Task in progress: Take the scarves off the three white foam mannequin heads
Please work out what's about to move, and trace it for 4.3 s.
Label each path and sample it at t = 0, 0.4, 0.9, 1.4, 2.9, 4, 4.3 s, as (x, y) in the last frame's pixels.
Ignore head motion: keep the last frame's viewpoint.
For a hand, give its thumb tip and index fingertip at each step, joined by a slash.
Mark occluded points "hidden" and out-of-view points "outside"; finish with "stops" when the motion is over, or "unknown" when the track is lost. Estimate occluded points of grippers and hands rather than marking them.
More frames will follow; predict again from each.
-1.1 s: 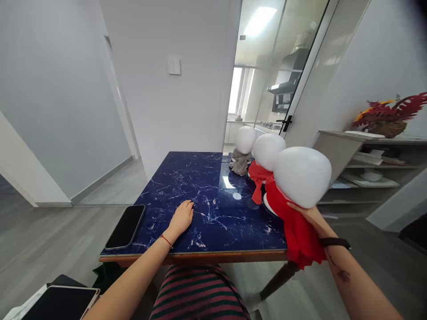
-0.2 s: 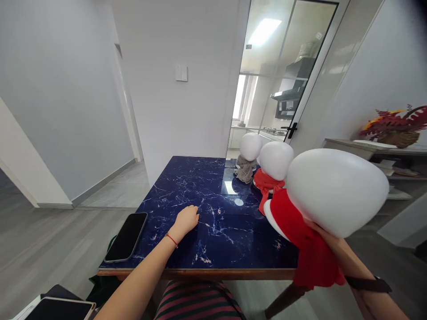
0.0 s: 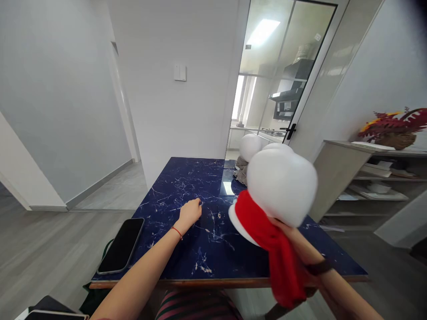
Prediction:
white foam mannequin head: (280, 188) (213, 163) (206, 163) stops
bright red scarf: (272, 244) (209, 206) (208, 203) (207, 203) (207, 187) (206, 191) (199, 190)
left hand: (199, 205)/(201, 204) (190, 187)/(192, 182) (194, 190)/(195, 188) (201, 198)/(205, 192) (183, 189)/(184, 186) (203, 198)/(202, 191) (201, 198)/(199, 189)
right hand: (268, 215)/(266, 206) (205, 182)/(215, 174) (221, 186)/(223, 184) (207, 203)/(205, 200) (234, 186)/(234, 184) (238, 176)/(240, 176) (224, 128)/(220, 128)

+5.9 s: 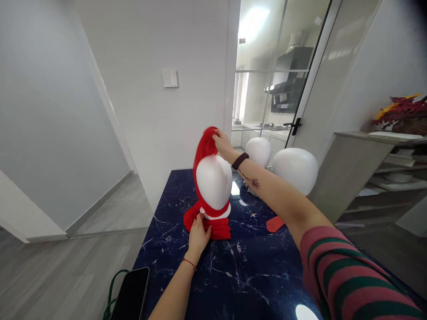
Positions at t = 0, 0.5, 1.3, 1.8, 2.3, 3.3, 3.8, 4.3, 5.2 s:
white foam mannequin head: (214, 183) (214, 183) (214, 183) (214, 183) (214, 183) (217, 182) (212, 183) (184, 167) (178, 163)
bright red scarf: (208, 211) (248, 211) (212, 221) (188, 175) (233, 246) (247, 242) stops
left hand: (209, 226)/(206, 214) (207, 226)/(206, 216) (202, 227)/(206, 215) (197, 223)/(200, 213) unknown
right hand: (215, 136)/(211, 136) (275, 166)/(268, 163) (233, 161)/(233, 159) (209, 141)/(204, 135) (250, 229)/(241, 217) (255, 247)/(245, 238) (255, 246)/(243, 236) (254, 245)/(242, 234) (253, 240)/(243, 232)

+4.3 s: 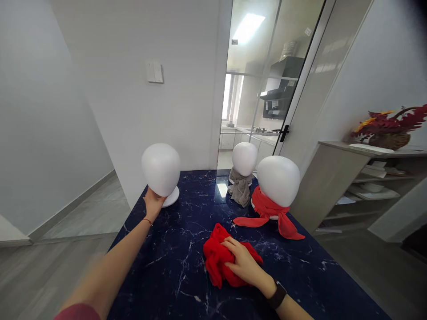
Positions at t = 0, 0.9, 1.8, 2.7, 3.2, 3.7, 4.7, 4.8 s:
white foam mannequin head: (278, 181) (278, 181) (278, 181) (278, 181) (278, 181) (263, 183) (226, 187) (222, 191)
bright red scarf: (223, 257) (223, 257) (205, 232) (184, 191) stops
coral scarf: (270, 212) (270, 212) (270, 212) (270, 212) (264, 208) (252, 213) (219, 227) (215, 231)
left hand: (168, 193)/(156, 184) (164, 188)/(155, 182) (201, 219)/(204, 220) (232, 237)/(232, 223) (229, 245)/(236, 232) (228, 245)/(234, 233) (213, 245)/(198, 224) (206, 245)/(198, 229)
right hand: (229, 263)/(218, 250) (228, 257)/(218, 248) (225, 244)/(221, 230) (279, 208)/(293, 205) (268, 201)/(283, 195) unknown

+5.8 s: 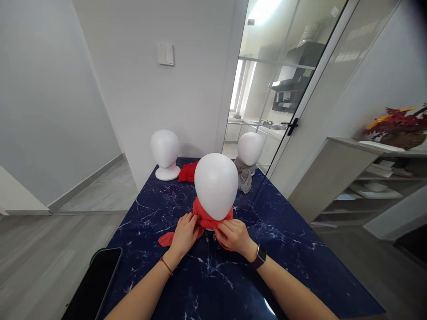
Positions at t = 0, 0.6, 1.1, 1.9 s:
left hand: (197, 225)/(201, 221) (194, 220)/(196, 222) (184, 214)/(187, 212) (186, 226)/(192, 216)
right hand: (219, 228)/(222, 232) (225, 219)/(228, 226) (243, 204)/(247, 211) (242, 203)/(243, 206)

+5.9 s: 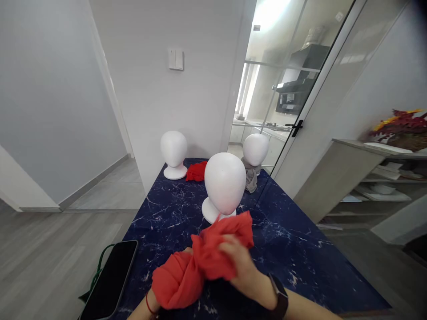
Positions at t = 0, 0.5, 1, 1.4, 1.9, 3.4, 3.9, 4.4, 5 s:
white foam mannequin head: (225, 184) (225, 184) (225, 184) (225, 184) (227, 184) hidden (166, 170) stops
coral scarf: (204, 258) (195, 244) (182, 260) (181, 236) (191, 243) hidden (211, 188) stops
left hand: (197, 253)/(201, 248) (180, 267)/(175, 239) unknown
right hand: (228, 264)/(227, 239) (207, 236)/(201, 230) (186, 255)/(178, 254) (226, 219)/(236, 210) (218, 209)/(228, 198) unknown

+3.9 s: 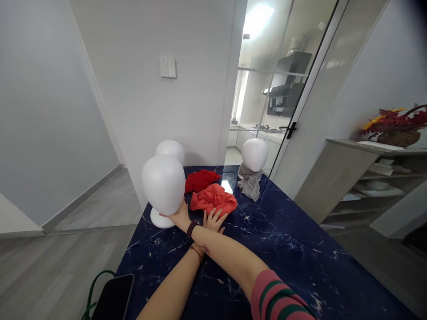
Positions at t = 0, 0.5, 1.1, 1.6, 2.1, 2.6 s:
white foam mannequin head: (255, 156) (255, 156) (255, 156) (257, 163) (264, 195) (264, 197)
gray scarf: (250, 183) (250, 183) (250, 183) (250, 189) (261, 241) (263, 250)
left hand: (222, 228)/(227, 214) (223, 226)/(227, 216) (227, 227)/(228, 218) (226, 227)/(230, 219) (246, 237)/(253, 230) (245, 240)/(248, 237)
right hand: (160, 212)/(174, 193) (206, 212)/(209, 198) (246, 183)/(251, 178) (256, 187)/(257, 184) (260, 238)/(260, 230) (281, 231)/(269, 237)

